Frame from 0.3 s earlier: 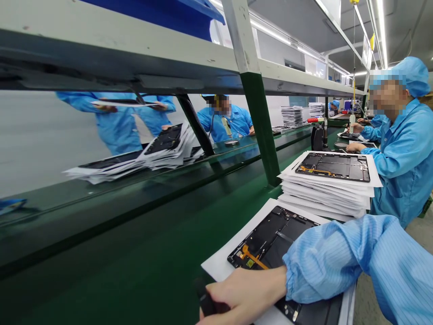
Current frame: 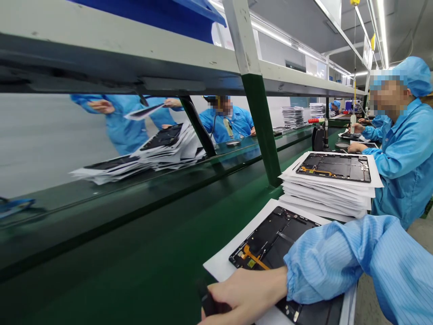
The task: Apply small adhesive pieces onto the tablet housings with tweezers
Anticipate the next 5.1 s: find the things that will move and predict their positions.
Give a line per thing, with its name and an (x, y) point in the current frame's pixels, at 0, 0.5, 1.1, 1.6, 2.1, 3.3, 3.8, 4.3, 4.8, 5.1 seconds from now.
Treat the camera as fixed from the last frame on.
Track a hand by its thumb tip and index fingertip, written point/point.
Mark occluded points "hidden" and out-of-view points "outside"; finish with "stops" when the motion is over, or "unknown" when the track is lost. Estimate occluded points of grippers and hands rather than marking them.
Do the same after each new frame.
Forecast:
black tweezers: (207, 302) (222, 316) (218, 322) (217, 324) (216, 324) (214, 303) (216, 304) (218, 301) stops
right hand: outside outside outside outside outside outside (204, 324)/outside (208, 317)/(213, 323) stops

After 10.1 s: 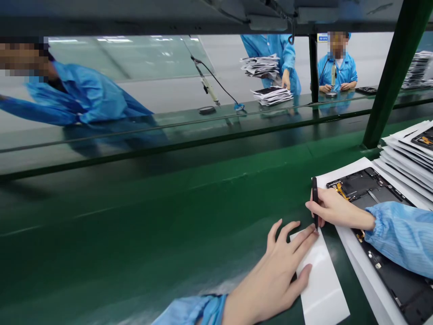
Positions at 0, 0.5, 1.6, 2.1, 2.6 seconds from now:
black tweezers: (315, 201) (316, 204) outside stops
small gray adhesive piece: hidden (317, 235) (404, 291) stops
left hand: (303, 264)/(320, 235) (301, 262)/(325, 244) (384, 309)/(408, 311) stops
right hand: (307, 204)/(312, 208) (302, 206)/(312, 209) (431, 263)/outside (428, 265)/outside (428, 266)/outside

